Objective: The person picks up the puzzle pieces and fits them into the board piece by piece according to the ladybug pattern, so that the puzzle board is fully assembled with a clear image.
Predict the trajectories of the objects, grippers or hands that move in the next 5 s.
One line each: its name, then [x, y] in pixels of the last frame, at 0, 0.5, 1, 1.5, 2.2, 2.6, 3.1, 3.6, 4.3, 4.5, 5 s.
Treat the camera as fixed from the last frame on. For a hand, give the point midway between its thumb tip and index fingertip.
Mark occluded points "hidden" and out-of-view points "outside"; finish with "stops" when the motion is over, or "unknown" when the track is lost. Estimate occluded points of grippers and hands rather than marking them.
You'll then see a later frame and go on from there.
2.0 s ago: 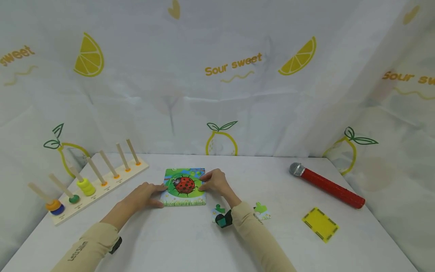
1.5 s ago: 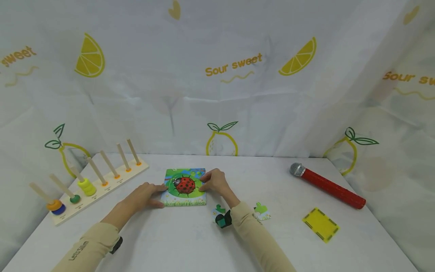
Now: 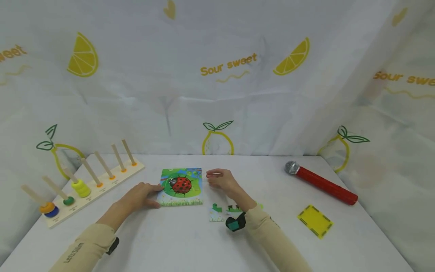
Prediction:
green and white corner puzzle piece: [215, 214] [215, 214] [215, 214] [215, 215] [205, 225] [205, 226] [204, 226] [205, 227] [200, 215] [196, 211] [187, 203]
right hand: [213, 177] [222, 182] [225, 198] [225, 209] [215, 222] [212, 224] [212, 226] [213, 228] [210, 215] [205, 211] [197, 203]

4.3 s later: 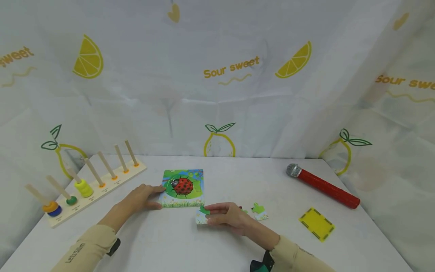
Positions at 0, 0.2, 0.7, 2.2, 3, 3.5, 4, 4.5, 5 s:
green and white corner puzzle piece: [202, 216] [197, 212] [188, 204] [171, 195] [167, 197] stops
right hand: [211, 216] [207, 212] [198, 204] [181, 195] [176, 197] stops

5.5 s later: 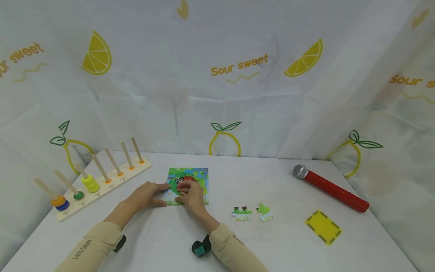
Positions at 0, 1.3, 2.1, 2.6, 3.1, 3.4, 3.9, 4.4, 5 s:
puzzle piece with ladybug legs: [242, 214] [242, 214] [242, 214] [241, 214] [238, 219] [230, 227] [229, 228] [231, 228] [232, 222]
right hand: [180, 194] [197, 190] [240, 198] [251, 206] [248, 216] [242, 227] [236, 228] [239, 228] [240, 222]

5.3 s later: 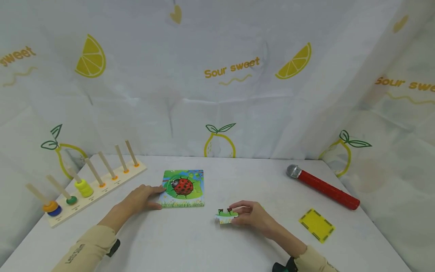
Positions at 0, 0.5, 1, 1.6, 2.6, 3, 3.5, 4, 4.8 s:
puzzle piece with ladybug legs: [226, 216] [223, 203] [209, 199] [194, 197] [182, 198] stops
right hand: [236, 216] [233, 203] [219, 199] [205, 196] [191, 195] [190, 197] [190, 198] [190, 199] [193, 197]

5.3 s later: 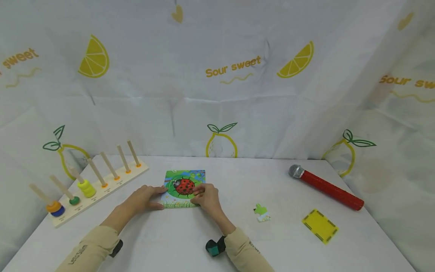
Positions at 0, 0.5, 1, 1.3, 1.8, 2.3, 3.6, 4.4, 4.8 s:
lime and white corner puzzle piece: [262, 213] [262, 213] [262, 213] [262, 213] [262, 213] [261, 213] [257, 204] [233, 201] [220, 197]
right hand: [197, 198] [206, 192] [236, 189] [250, 191] [271, 195] [271, 208] [264, 205] [241, 202] [228, 199]

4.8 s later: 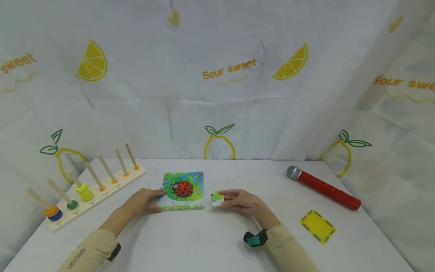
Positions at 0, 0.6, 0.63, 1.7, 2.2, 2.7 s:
lime and white corner puzzle piece: [217, 199] [204, 197] [203, 197] [198, 198] stops
right hand: [226, 201] [213, 198] [213, 198] [205, 198] [201, 199] [201, 200]

